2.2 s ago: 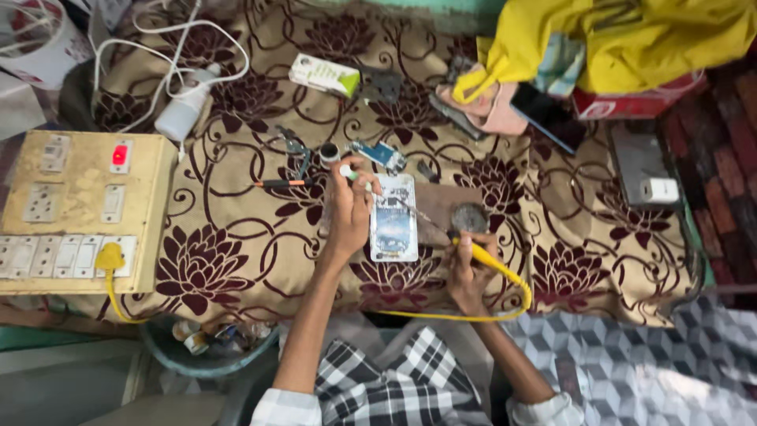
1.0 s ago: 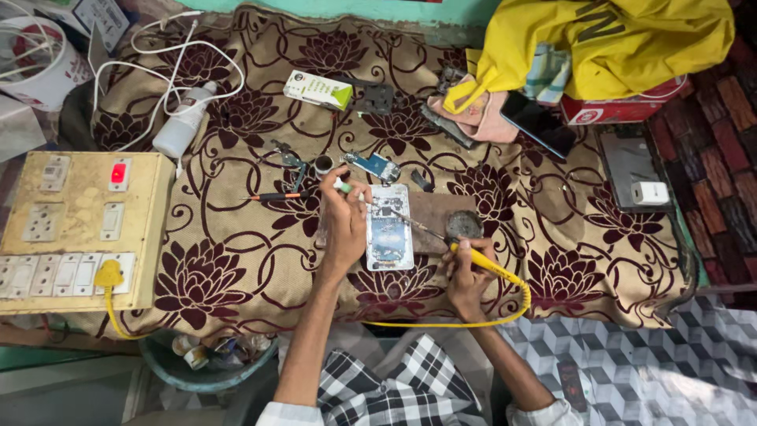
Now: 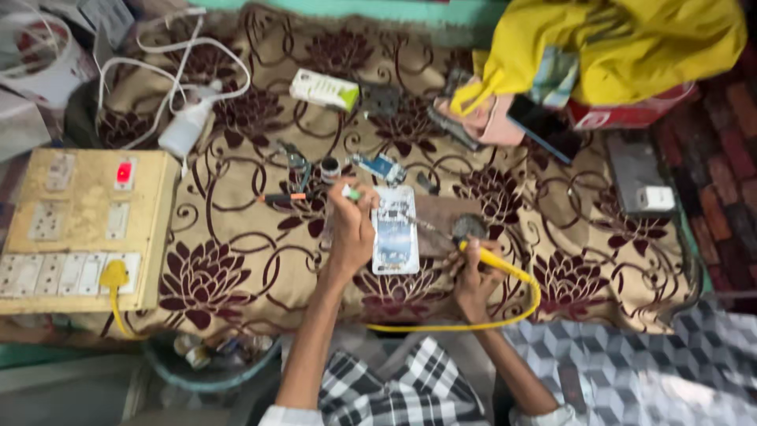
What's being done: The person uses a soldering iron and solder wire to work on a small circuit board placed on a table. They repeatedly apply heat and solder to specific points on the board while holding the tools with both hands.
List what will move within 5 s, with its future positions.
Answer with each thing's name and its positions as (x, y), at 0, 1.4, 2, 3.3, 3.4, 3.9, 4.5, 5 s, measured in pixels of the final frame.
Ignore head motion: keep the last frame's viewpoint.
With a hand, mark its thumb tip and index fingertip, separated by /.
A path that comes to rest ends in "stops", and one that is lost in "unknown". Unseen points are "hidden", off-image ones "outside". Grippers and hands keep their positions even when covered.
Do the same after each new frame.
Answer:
green and white solder wire tube: (352, 194) (352, 178) stops
left hand: (362, 198)/(359, 185) (361, 190)/(356, 165) stops
right hand: (473, 243)/(467, 245) (467, 242)/(465, 242) (464, 244)/(458, 242) (464, 253)/(462, 251) (465, 253)/(463, 250) (459, 250)/(457, 247) (474, 249)/(471, 248) (469, 245)/(465, 246)

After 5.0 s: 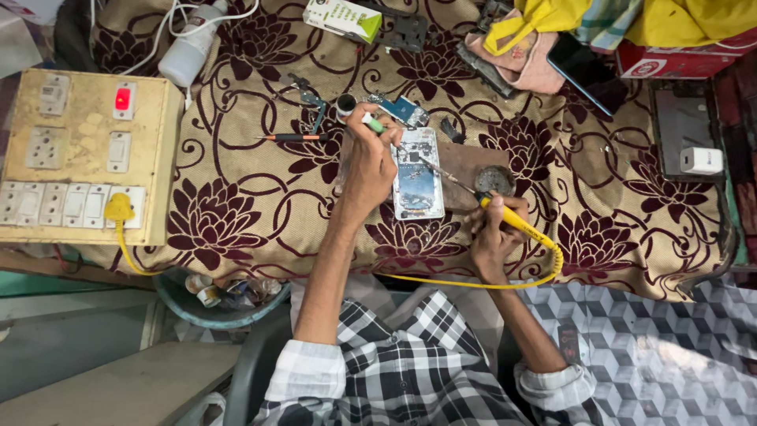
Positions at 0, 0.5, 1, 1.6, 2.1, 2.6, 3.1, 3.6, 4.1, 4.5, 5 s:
left hand: (383, 135)/(378, 108) (381, 134)/(371, 100) (381, 135)/(374, 106) (382, 133)/(380, 118) (386, 135)/(381, 119) (385, 141)/(379, 119) (383, 148)/(379, 122) stops
right hand: (498, 200)/(492, 201) (496, 201)/(492, 205) (495, 202)/(491, 205) (493, 200)/(491, 207) (492, 205)/(488, 211) stops

